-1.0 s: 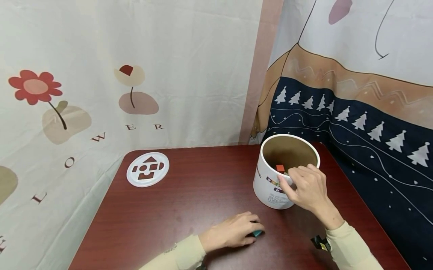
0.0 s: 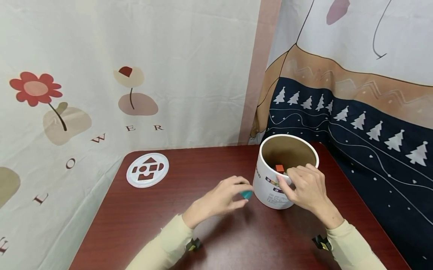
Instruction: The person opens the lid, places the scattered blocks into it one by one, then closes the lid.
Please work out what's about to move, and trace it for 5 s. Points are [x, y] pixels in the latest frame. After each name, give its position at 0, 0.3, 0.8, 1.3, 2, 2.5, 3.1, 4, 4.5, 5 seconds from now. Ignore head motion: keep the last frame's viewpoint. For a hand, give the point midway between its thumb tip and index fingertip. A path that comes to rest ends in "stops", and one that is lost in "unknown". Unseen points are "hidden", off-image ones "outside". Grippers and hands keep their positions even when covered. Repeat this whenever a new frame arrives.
teal block: [246, 194] [247, 172] [259, 147] [282, 144] hidden hidden hidden hidden hidden hidden
left hand: [246, 196] [247, 175] [259, 151] [283, 148] [298, 146] [292, 142] [236, 142] [157, 173] [149, 184] [146, 189]

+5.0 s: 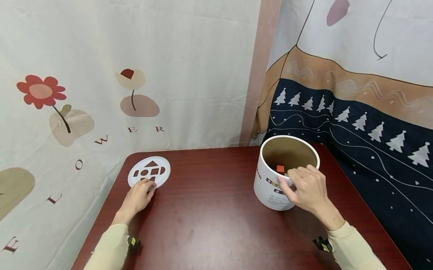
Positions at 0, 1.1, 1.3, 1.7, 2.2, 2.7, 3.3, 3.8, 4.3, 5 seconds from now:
white round lid with shape cutouts: [150, 173] [178, 151] [187, 144] [209, 138] [241, 136] [275, 143] [293, 132] [294, 138] [292, 149] [290, 156]
left hand: [148, 189] [165, 167] [173, 163] [191, 158] [215, 157] [237, 160] [252, 129] [259, 131] [259, 142] [259, 147]

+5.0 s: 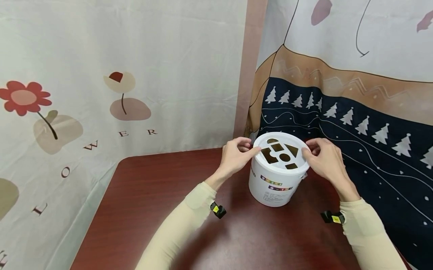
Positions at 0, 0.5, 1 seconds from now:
right hand: [300, 146] [288, 148] unknown

